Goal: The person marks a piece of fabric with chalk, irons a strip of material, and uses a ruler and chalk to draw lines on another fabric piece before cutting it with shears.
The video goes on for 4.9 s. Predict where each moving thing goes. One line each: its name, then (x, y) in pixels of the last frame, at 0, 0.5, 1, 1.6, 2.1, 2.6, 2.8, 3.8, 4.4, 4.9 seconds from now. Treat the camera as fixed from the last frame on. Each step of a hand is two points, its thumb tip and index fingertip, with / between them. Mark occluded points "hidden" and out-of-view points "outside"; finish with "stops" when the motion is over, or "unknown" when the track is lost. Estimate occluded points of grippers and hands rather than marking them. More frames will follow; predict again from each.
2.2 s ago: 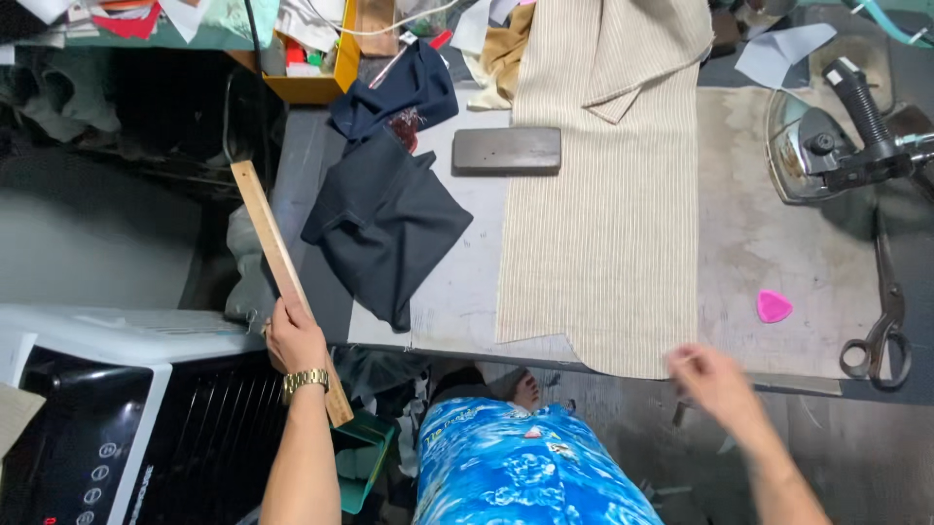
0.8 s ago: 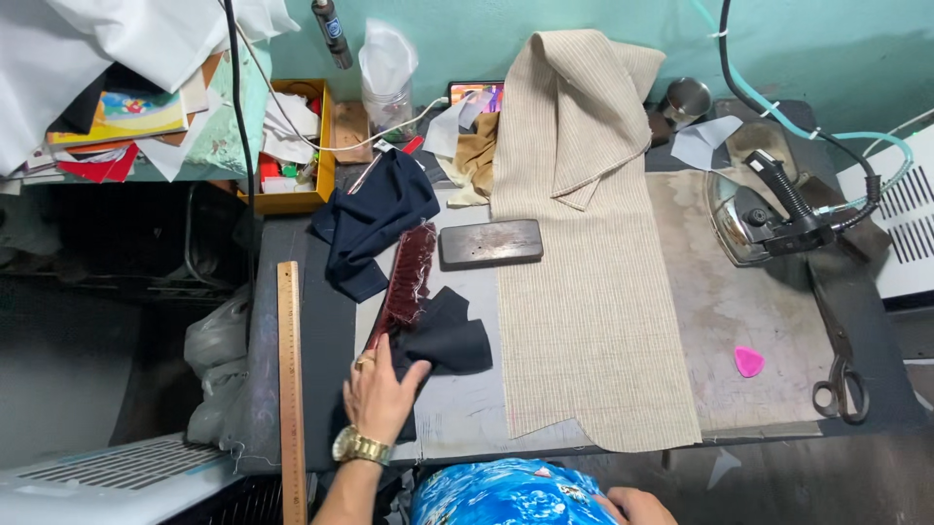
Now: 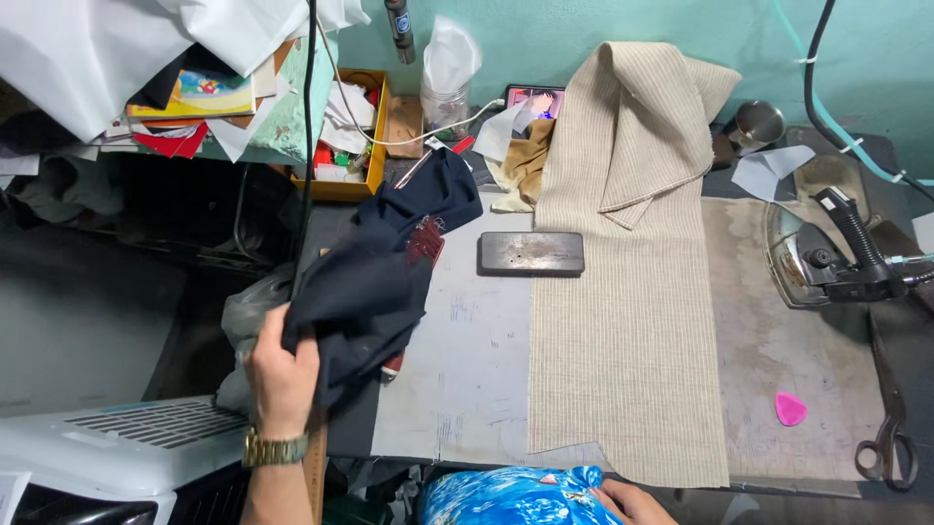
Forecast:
wooden ruler: (315, 459) (315, 459) (315, 459) (315, 459) (315, 459) (315, 459) (315, 459) (315, 459) (382, 459) (607, 360)
charcoal fabric piece: (355, 314) (344, 283) (326, 285) stops
navy fabric panel: (426, 197) (426, 197) (440, 188) (452, 209) (476, 250) (602, 401) (571, 306) (537, 341) stops
pink tailor's chalk: (790, 410) (790, 410) (790, 410) (790, 410) (790, 410) (790, 410) (790, 410) (790, 410) (783, 416) (746, 364)
left hand: (311, 323)/(304, 307) (422, 303)/(406, 278) (414, 198)/(419, 205) unknown
right hand: (590, 489)/(584, 502) (589, 488)/(601, 506) (641, 468)/(643, 471) (596, 323)/(593, 301) (620, 272)/(610, 252) (644, 375)/(625, 377) (770, 343)/(764, 347) (661, 382)/(669, 364) (778, 418)/(801, 404) (748, 367)/(737, 364)

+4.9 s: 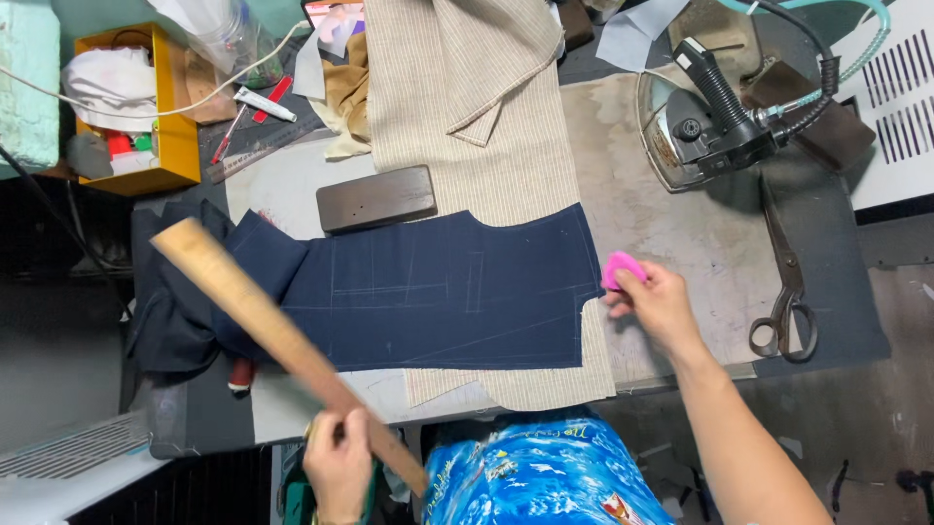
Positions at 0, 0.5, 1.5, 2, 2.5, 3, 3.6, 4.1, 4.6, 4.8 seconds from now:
wooden ruler: (292, 354) (468, 311) (472, 303) (467, 309) (301, 395) (296, 392) (300, 390) (279, 392) (322, 201) (317, 143)
pink tailor's chalk: (622, 271) (548, 280) (500, 221) (489, 404) (496, 351) (456, 347) (449, 340) (640, 348) (687, 340) (690, 341)
left hand: (341, 428)/(341, 432) (463, 350)/(460, 318) (470, 347)/(463, 319) (453, 352)/(450, 323) (280, 405)/(286, 385) (276, 397)/(281, 386) (276, 398)/(285, 386) (251, 410)/(257, 401) (303, 210)/(303, 207) (315, 160)/(312, 142)
right hand: (622, 275)/(617, 272) (543, 283)/(540, 278) (498, 226)/(502, 219) (487, 391)/(491, 401) (493, 357)/(492, 357) (453, 349)/(456, 348) (444, 344)/(450, 342) (615, 351)/(623, 347) (684, 344)/(719, 345) (626, 337)/(648, 331)

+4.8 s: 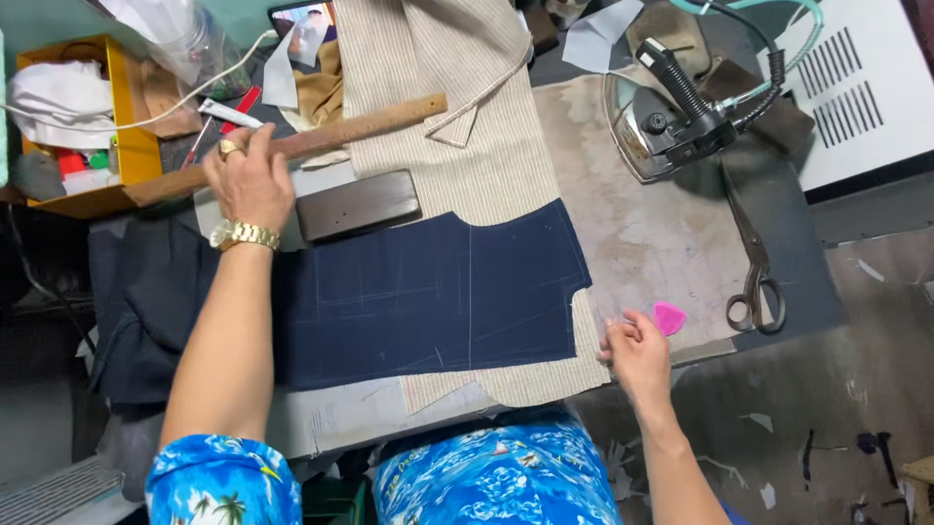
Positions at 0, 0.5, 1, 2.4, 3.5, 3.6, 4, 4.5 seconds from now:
wooden ruler: (289, 149) (306, 166) stops
navy fabric panel: (397, 299) (399, 296) (394, 303) (385, 313) (379, 323) stops
left hand: (290, 165)/(286, 146) (360, 365)/(348, 330) (304, 375)/(295, 371) (397, 390)/(405, 386) (399, 407)/(412, 395) (409, 408)/(419, 395) (497, 341)/(511, 328) (434, 332)/(436, 307)
right hand: (613, 319)/(631, 313) (553, 318)/(570, 297) (556, 349)/(575, 336) (535, 372)/(555, 356) (537, 382)/(558, 368) stops

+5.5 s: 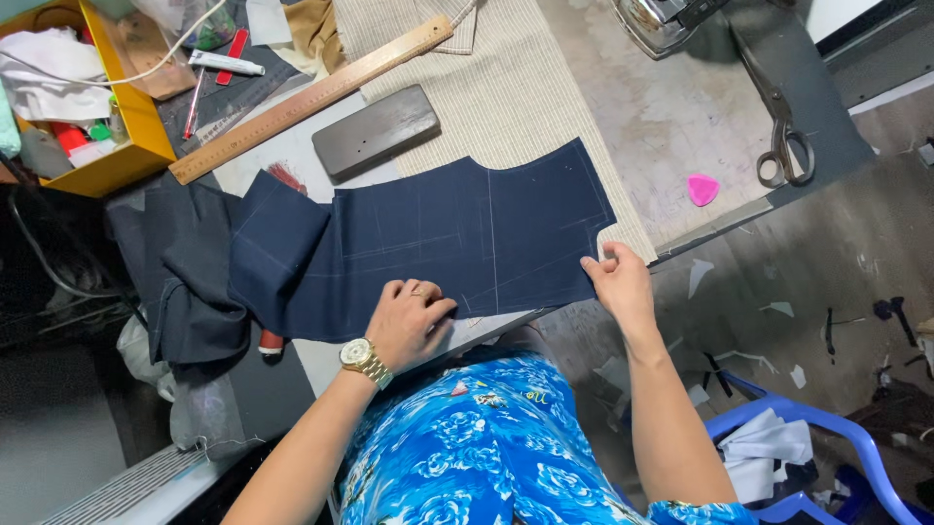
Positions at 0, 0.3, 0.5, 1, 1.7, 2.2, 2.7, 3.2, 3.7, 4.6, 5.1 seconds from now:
left hand: (442, 316)/(445, 306) (384, 337)/(384, 324) (387, 331)/(386, 320) (448, 306)/(452, 302) (375, 323)/(374, 313) (450, 311)/(451, 295) (450, 309)/(448, 309) (448, 311)/(449, 308) (452, 319)/(450, 310) (546, 279)/(555, 264) (518, 232)/(520, 202)
right hand: (583, 260)/(603, 252) (581, 262)/(600, 251) (581, 263)/(601, 253) (585, 251)/(605, 246) (578, 260)/(599, 251) (573, 252)/(590, 243) (579, 255)/(598, 244) (578, 260)/(597, 249) (578, 259)/(596, 249) (608, 266)/(622, 249) (558, 205)/(560, 191)

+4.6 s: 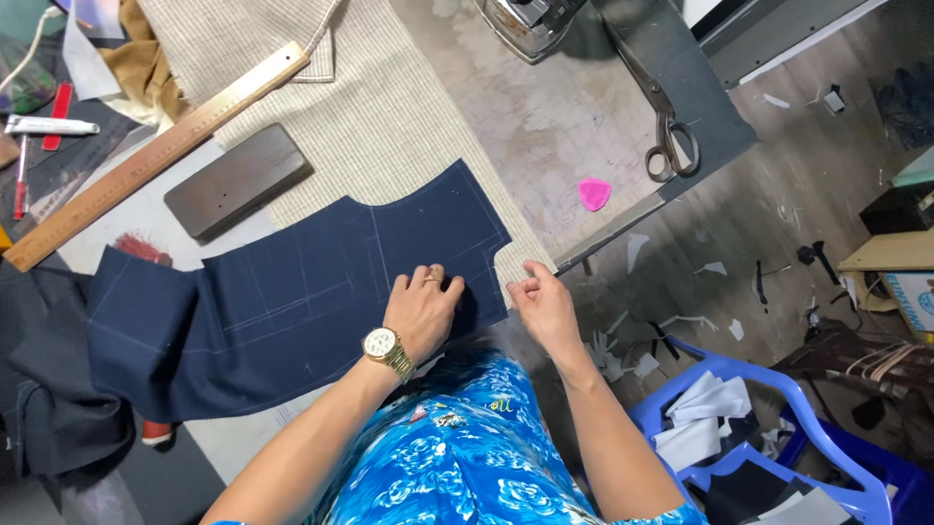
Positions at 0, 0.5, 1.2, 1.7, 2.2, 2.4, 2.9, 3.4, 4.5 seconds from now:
large metal shears: (658, 109) (658, 109) (658, 109) (658, 108) (662, 121) (677, 176) (609, 340) (576, 336) (563, 322)
left hand: (450, 310)/(458, 292) (413, 265)/(408, 235) (317, 280)/(313, 264) (347, 309)/(344, 290) (447, 274)/(444, 254) (443, 266)/(443, 245) (452, 256)/(448, 236) stops
right hand: (512, 286)/(526, 264) (446, 235)/(447, 218) (446, 239)/(451, 226) (651, 168)/(648, 151) (676, 165)/(677, 150) (676, 212)/(688, 207) (636, 379)/(614, 378) (587, 376)/(574, 365) (569, 363)/(563, 358)

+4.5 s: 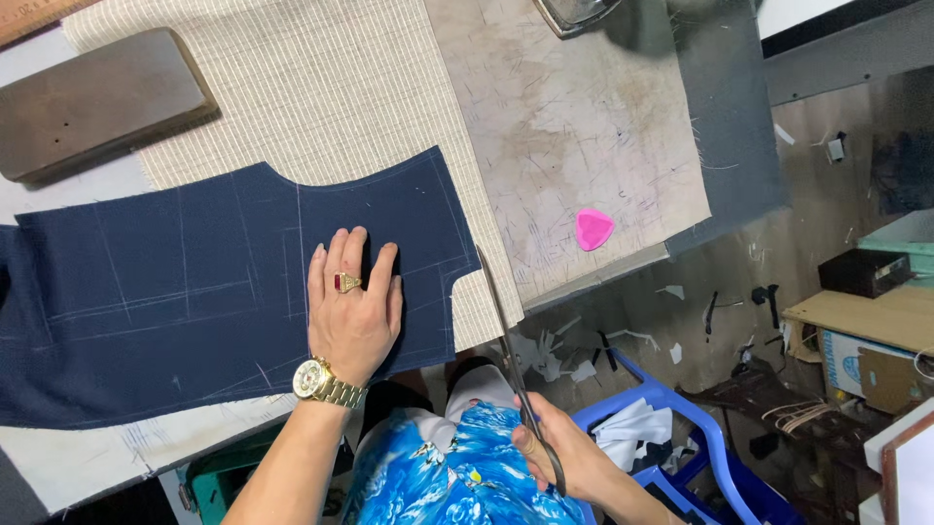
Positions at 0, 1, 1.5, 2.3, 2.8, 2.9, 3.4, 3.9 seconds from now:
large metal shears: (515, 372) (509, 341) (500, 313) (492, 279) (495, 260) (493, 261) (481, 234) (521, 271)
right hand: (510, 425)/(505, 402) (508, 403)/(499, 376) (496, 373)/(499, 367) (492, 336)/(498, 340) (491, 314)/(498, 326) (490, 315)/(499, 326) (480, 292)/(489, 302) (550, 302)/(541, 316)

